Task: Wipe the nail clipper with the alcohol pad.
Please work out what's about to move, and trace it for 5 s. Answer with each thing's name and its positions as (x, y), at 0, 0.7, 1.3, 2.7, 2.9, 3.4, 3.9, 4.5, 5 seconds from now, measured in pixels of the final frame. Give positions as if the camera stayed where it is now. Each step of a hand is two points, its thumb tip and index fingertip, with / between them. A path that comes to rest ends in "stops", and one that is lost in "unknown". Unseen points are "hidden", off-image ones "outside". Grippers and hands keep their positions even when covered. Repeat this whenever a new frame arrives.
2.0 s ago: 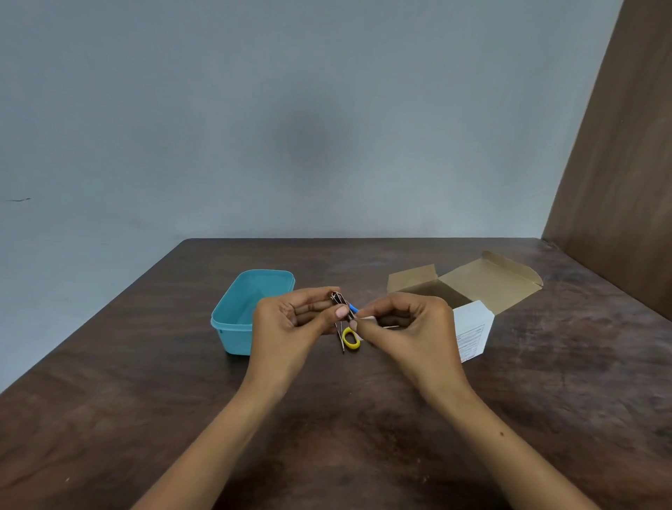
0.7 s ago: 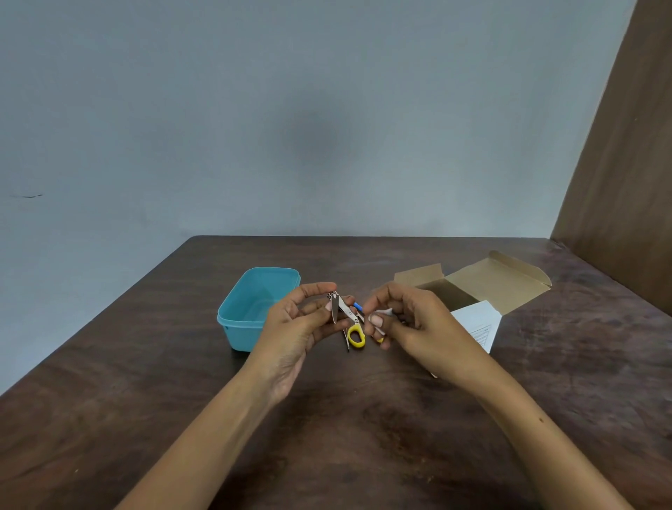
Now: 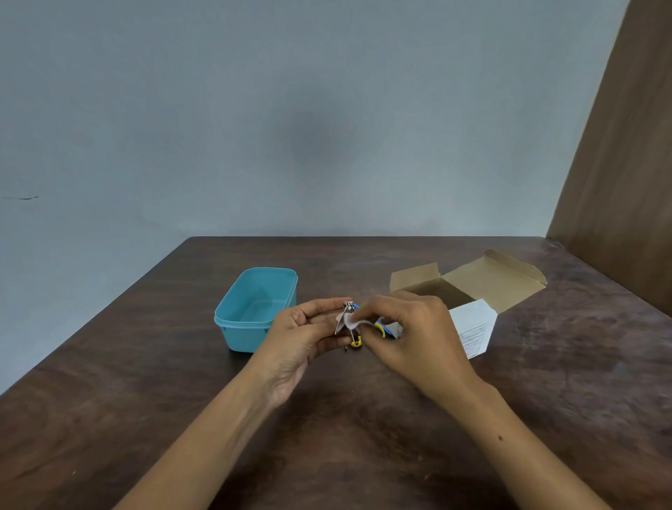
silver nail clipper: (344, 318) (348, 322) (344, 317) (350, 310) (348, 308) (354, 325) (354, 328) (353, 318) (304, 272)
small white alcohol pad: (356, 323) (366, 324) (345, 319) (364, 319) (365, 318) (361, 303) (366, 305) (368, 303) (371, 298)
left hand: (349, 319)/(354, 303) (350, 325)/(358, 310) (349, 320)/(354, 306) (349, 310)/(348, 296) (352, 314)/(351, 299) (357, 318)/(368, 313) (355, 318)/(367, 314) (351, 312)/(355, 310) (304, 278)/(298, 273)
right hand: (357, 325)/(350, 319) (367, 321)/(362, 322) (351, 326)/(341, 319) (353, 323)/(355, 311) (354, 322)/(354, 311) (366, 305)/(358, 299) (367, 308)/(366, 298) (374, 304)/(372, 289) (383, 295)/(375, 286)

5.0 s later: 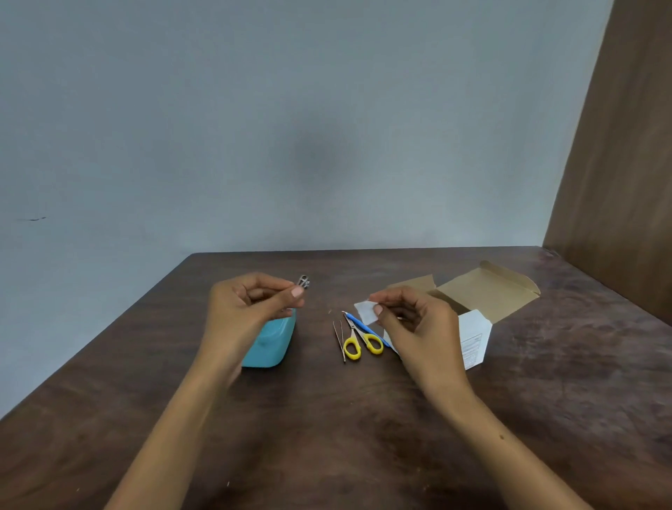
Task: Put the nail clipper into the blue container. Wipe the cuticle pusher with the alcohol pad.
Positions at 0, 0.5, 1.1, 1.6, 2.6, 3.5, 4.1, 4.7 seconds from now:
silver nail clipper: (300, 287) (276, 307) (259, 332) (259, 332) (259, 332) (259, 332) (259, 332) hidden
slim tweezer-like metal cuticle pusher: (339, 341) (339, 341) (339, 341) (339, 341) (323, 341) (333, 328) (340, 332) (339, 327)
left hand: (301, 292)/(295, 287) (283, 303)/(275, 308) (328, 315)/(333, 311) (343, 350)/(348, 345) (319, 342)/(323, 338) (344, 331)/(343, 320) (342, 334)/(344, 324) (339, 324)/(346, 322)
right hand: (378, 308)/(370, 299) (369, 314)/(360, 310) (380, 310)/(370, 307) (381, 308)/(372, 305) (386, 315)/(373, 317) (372, 322)/(359, 312) (371, 321)/(360, 313) (364, 327)/(362, 324)

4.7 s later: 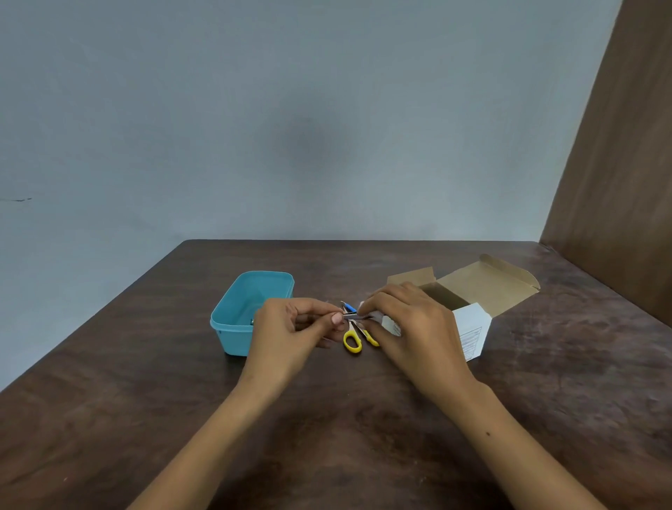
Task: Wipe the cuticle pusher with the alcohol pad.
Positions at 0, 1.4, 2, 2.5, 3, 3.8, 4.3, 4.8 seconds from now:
slim tweezer-like metal cuticle pusher: (350, 317) (352, 315) (350, 313) (340, 303) (345, 303) (351, 317) (339, 303) (317, 288)
left hand: (338, 315)/(346, 313) (344, 311)/(346, 294) (336, 308)/(344, 298) (316, 293)/(320, 280) (325, 296)/(327, 280) (347, 316)/(350, 301) (324, 294)/(324, 281) (313, 288)/(311, 278)
right hand: (364, 318)/(362, 315) (360, 322)/(376, 313) (358, 325)/(385, 313) (367, 323)/(393, 307) (375, 312)/(386, 300) (353, 319)/(378, 313) (356, 320)/(383, 305) (351, 323)/(377, 311)

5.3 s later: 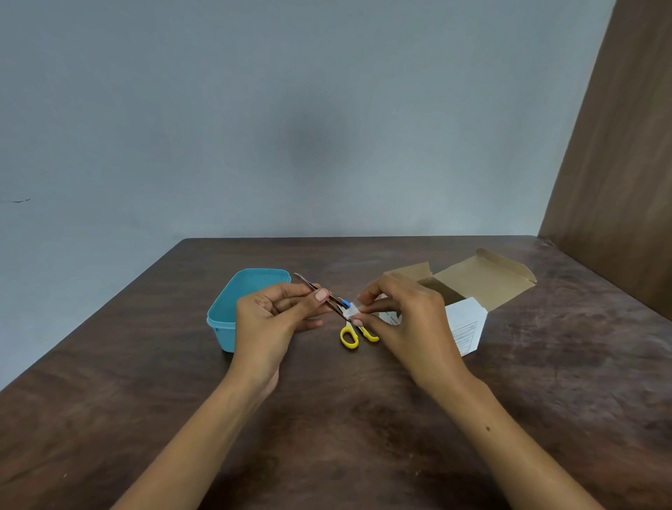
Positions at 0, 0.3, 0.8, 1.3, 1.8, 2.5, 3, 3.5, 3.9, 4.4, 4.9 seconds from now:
small white alcohol pad: (352, 313) (353, 321) (351, 330) (349, 331) (348, 332) (347, 339) (349, 333) (361, 300) (357, 310) (362, 306) (352, 317)
slim tweezer-like metal cuticle pusher: (322, 294) (325, 298) (337, 310) (335, 314) (345, 327) (328, 313) (322, 298) (347, 322) (342, 334) (340, 332) (337, 336)
left hand: (322, 294)/(320, 287) (325, 297)/(323, 290) (338, 307)/(338, 305) (338, 311)/(337, 309) (333, 303)/(337, 306) (316, 293)/(317, 291) (327, 305)/(328, 296) (345, 317)/(357, 315) (347, 321)/(361, 317) (343, 322)/(357, 317) (343, 322)/(353, 314)
right hand: (356, 317)/(363, 306) (360, 315)/(348, 310) (351, 319)/(357, 307) (347, 320)/(364, 303) (347, 322)/(363, 305) (346, 325)/(365, 306) (348, 323)/(365, 307) (369, 293)/(370, 284) (360, 302)/(361, 303) (367, 300)/(367, 301) (356, 310)/(357, 310)

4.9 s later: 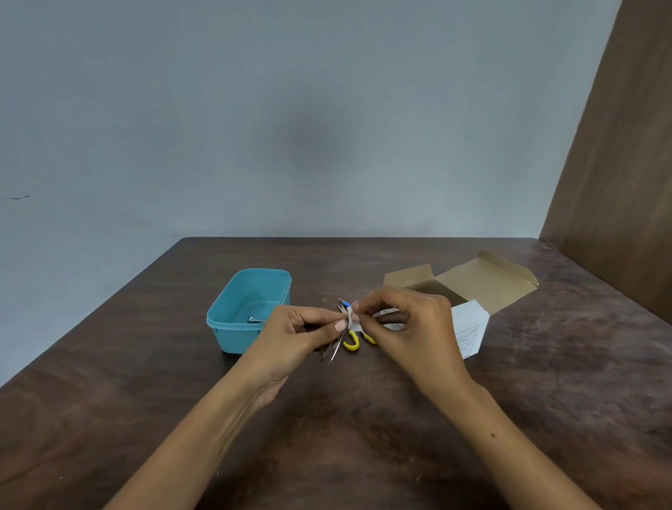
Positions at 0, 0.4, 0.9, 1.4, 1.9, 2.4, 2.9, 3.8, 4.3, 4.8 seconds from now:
small white alcohol pad: (354, 320) (351, 331) (387, 302) (370, 304) (367, 314) (386, 297) (368, 307) (369, 290) (360, 299) (367, 292)
slim tweezer-like metal cuticle pusher: (338, 339) (338, 346) (341, 335) (342, 329) (342, 337) (336, 325) (337, 331) (342, 313) (341, 324) (345, 323)
left hand: (345, 324)/(354, 316) (347, 328)/(356, 324) (344, 327)/(353, 322) (343, 321)/(351, 315) (347, 328)/(354, 326) (336, 318)/(346, 319) (343, 320)/(352, 318) (341, 307)/(353, 298) (343, 311)/(354, 306) (346, 313)/(358, 309)
right hand: (357, 312)/(359, 313) (354, 320)/(352, 319) (405, 300)/(389, 295) (374, 295)/(370, 283) (364, 309)/(380, 309) (388, 289)/(413, 298) (370, 300)/(382, 294) (368, 298)/(370, 287) (358, 308)/(362, 289) (367, 292)/(387, 277)

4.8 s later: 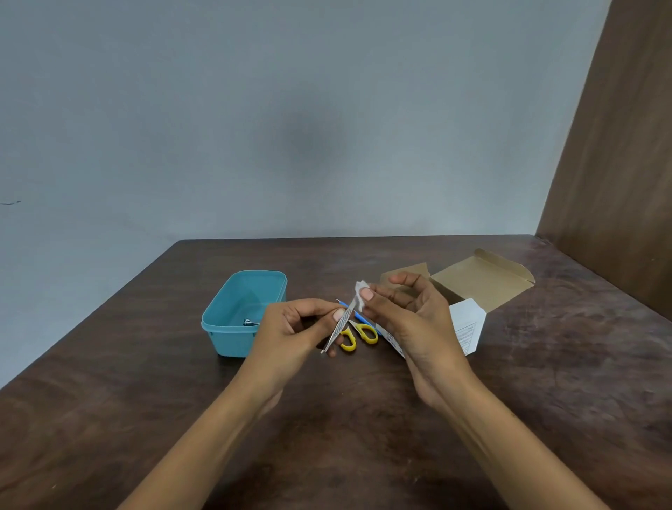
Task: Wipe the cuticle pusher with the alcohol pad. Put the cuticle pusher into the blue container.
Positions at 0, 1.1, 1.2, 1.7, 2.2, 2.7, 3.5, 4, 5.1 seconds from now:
small white alcohol pad: (362, 292) (358, 299) (359, 297) (366, 290) (368, 290) (349, 306) (350, 318) (364, 302) (362, 310)
slim tweezer-like metal cuticle pusher: (340, 324) (336, 328) (338, 332) (340, 325) (318, 309) (324, 325) (336, 318) (312, 298) (261, 322)
left hand: (341, 313)/(353, 309) (341, 320)/(350, 318) (341, 320)/(353, 318) (344, 327)/(350, 319) (311, 313)/(322, 305) (335, 322)/(339, 307) (341, 320)/(340, 308) (314, 298)/(317, 290) (293, 280)/(297, 282)
right hand: (362, 292)/(382, 276) (356, 298)/(388, 276) (359, 295)/(389, 277) (366, 288)/(400, 276) (365, 290)/(383, 282) (351, 305)/(368, 289) (351, 312)/(371, 300) (364, 299)/(383, 285) (361, 310)/(369, 310)

